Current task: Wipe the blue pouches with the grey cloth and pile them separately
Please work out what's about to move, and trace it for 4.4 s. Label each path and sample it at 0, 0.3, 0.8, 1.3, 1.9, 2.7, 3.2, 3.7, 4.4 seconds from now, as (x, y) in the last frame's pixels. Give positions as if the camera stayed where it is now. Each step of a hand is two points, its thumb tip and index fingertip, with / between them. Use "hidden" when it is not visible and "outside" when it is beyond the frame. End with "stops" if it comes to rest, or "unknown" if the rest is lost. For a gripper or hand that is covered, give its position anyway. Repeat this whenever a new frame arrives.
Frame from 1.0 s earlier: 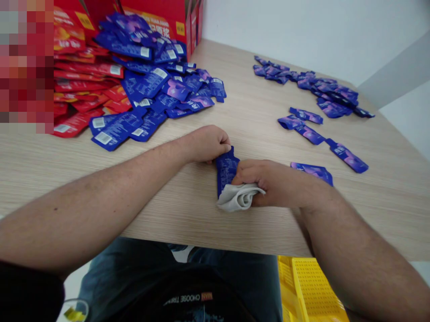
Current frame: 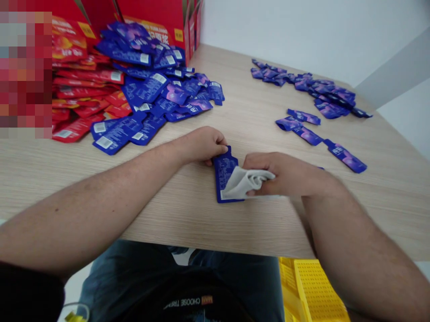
light grey cloth: (246, 182) (267, 140) (261, 148) (255, 153) (253, 155) (251, 155) (294, 127) (316, 151) (278, 161)
blue pouch: (227, 176) (225, 166) (171, 82) (136, 76) (132, 74) stops
blue pouch: (326, 173) (326, 173) (326, 173) (326, 173) (326, 173) (326, 173) (326, 173) (326, 173) (268, 185)
left hand: (225, 154)/(226, 155) (224, 144)/(225, 141) (140, 64)/(142, 64) (126, 86)/(118, 80) (122, 83)/(114, 77) (123, 79)/(116, 75) (161, 86)/(147, 67) (180, 98)/(174, 80) (242, 195)/(242, 169)
right hand: (246, 194)/(243, 186) (257, 141)/(259, 139) (251, 147)/(252, 146) (247, 153)/(247, 152) (246, 155)/(245, 154) (245, 157)/(245, 156) (287, 124)/(286, 124) (303, 146)/(308, 149) (269, 160)/(270, 159)

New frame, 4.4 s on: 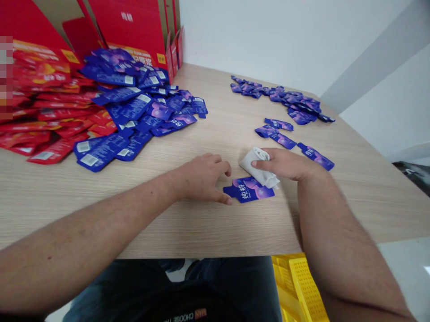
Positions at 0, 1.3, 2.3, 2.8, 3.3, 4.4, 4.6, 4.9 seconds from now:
light grey cloth: (259, 166) (246, 171) (220, 203) (221, 209) (221, 208) (234, 157) (216, 188) (229, 201)
blue pouch: (250, 190) (231, 186) (211, 174) (208, 178) (207, 178) (213, 181) (208, 176) (209, 180)
left hand: (228, 201)/(227, 176) (222, 170)/(220, 169) (213, 152)/(213, 160) (213, 154)/(214, 161) (212, 152)/(213, 159) (212, 160)/(213, 158) (208, 161)/(212, 159) (206, 160)/(211, 158)
right hand: (250, 166)/(252, 165) (236, 173)/(235, 169) (225, 198)/(211, 196) (226, 207)/(211, 205) (225, 205)/(212, 202) (226, 164)/(227, 157) (222, 191)/(212, 185) (233, 202)/(222, 201)

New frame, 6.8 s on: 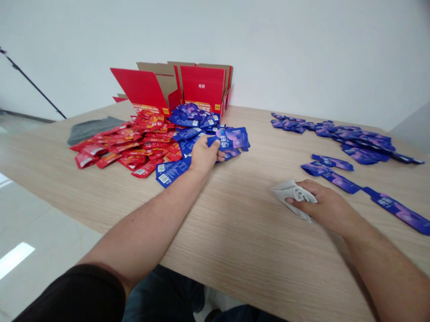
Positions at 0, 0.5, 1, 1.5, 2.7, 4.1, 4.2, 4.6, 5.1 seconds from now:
light grey cloth: (294, 197) (291, 198) (290, 199) (290, 199) (292, 195) (328, 187) (328, 191) (284, 219) (281, 226)
blue pouch: (230, 139) (191, 135) (190, 132) (191, 132) (197, 132) stops
blue pouch: (342, 182) (342, 182) (342, 182) (342, 182) (342, 182) hidden hidden (270, 197) (265, 202)
left hand: (218, 140)/(216, 139) (181, 135)/(178, 136) (184, 135)/(175, 130) (189, 136)/(181, 129) (226, 151)/(223, 145) (235, 176)/(238, 173) (235, 176)/(238, 173) (245, 189)/(251, 181) (251, 207)/(257, 193)
right hand: (287, 198)/(285, 195) (285, 200)/(283, 198) (284, 202)/(280, 198) (284, 203)/(280, 199) (286, 197)/(285, 194) (325, 184)/(326, 184) (323, 188)/(324, 187) (282, 224)/(275, 214) (273, 228)/(268, 221)

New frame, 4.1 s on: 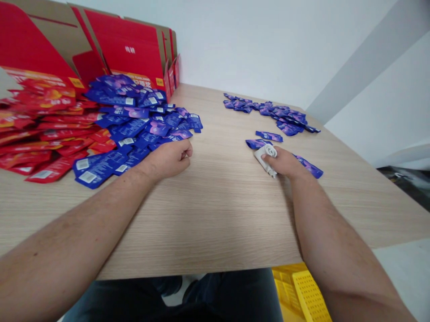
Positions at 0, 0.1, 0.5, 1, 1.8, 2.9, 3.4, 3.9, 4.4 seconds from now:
light grey cloth: (266, 158) (266, 162) (231, 192) (228, 199) (244, 189) (206, 200) (215, 175) (229, 183) (233, 171)
blue pouch: hidden hidden (216, 176) (213, 181) (208, 187) (202, 186) (206, 194) (209, 189) (209, 190)
left hand: (185, 160)/(188, 158) (186, 161)/(189, 158) (197, 173)/(204, 164) (205, 188)/(210, 174) (204, 166)/(200, 172) (208, 166)/(205, 172) (210, 170)/(208, 173) (205, 171)/(209, 167) (199, 174)/(208, 171)
right hand: (263, 156)/(265, 156) (262, 160)/(263, 158) (229, 197)/(224, 189) (222, 203)/(218, 197) (233, 192)/(226, 181) (212, 204)/(200, 200) (220, 180)/(209, 173) (226, 190)/(220, 184) (228, 176)/(226, 168)

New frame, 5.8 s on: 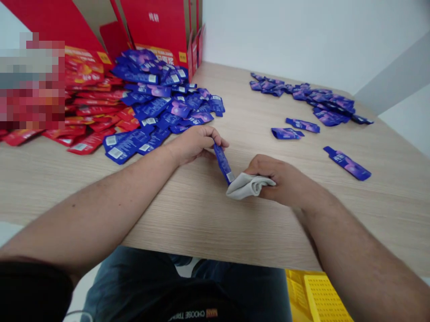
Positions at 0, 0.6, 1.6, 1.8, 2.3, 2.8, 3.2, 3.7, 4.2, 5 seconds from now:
light grey cloth: (249, 186) (264, 166) (260, 169) (260, 169) (259, 169) (272, 153) (281, 146) (271, 141) (227, 198) (248, 168)
blue pouch: (224, 165) (196, 110) (140, 90) (136, 88) (148, 81) stops
blue pouch: (287, 133) (287, 133) (287, 133) (287, 133) (287, 133) (287, 133) (287, 133) (261, 147) (222, 168) (226, 174)
left hand: (216, 150)/(219, 143) (175, 100)/(171, 96) (114, 89)/(111, 87) (118, 91)/(111, 83) (128, 85)/(118, 75) (192, 113)/(188, 94) (206, 128)/(212, 116) (208, 133)/(216, 123) (217, 148)/(225, 134) (224, 176)/(233, 148)
right hand: (248, 192)/(238, 186) (258, 171)/(256, 166) (255, 174)/(250, 170) (255, 175)/(250, 170) (255, 174)/(250, 170) (268, 151)/(271, 150) (279, 141)/(280, 138) (266, 139)/(269, 139) (228, 209)/(221, 202) (241, 161)/(239, 158)

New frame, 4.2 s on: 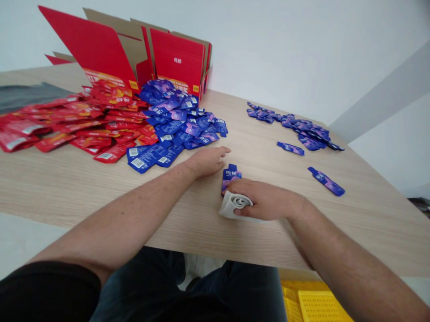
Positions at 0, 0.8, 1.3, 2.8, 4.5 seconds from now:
light grey cloth: (234, 205) (252, 180) (245, 187) (254, 167) (227, 203)
left hand: (223, 163)/(229, 151) (228, 187)/(236, 164) unknown
right hand: (236, 214)/(229, 208) (247, 174)/(243, 172) (242, 181)/(237, 178) (250, 172)/(248, 165) (231, 203)/(221, 198)

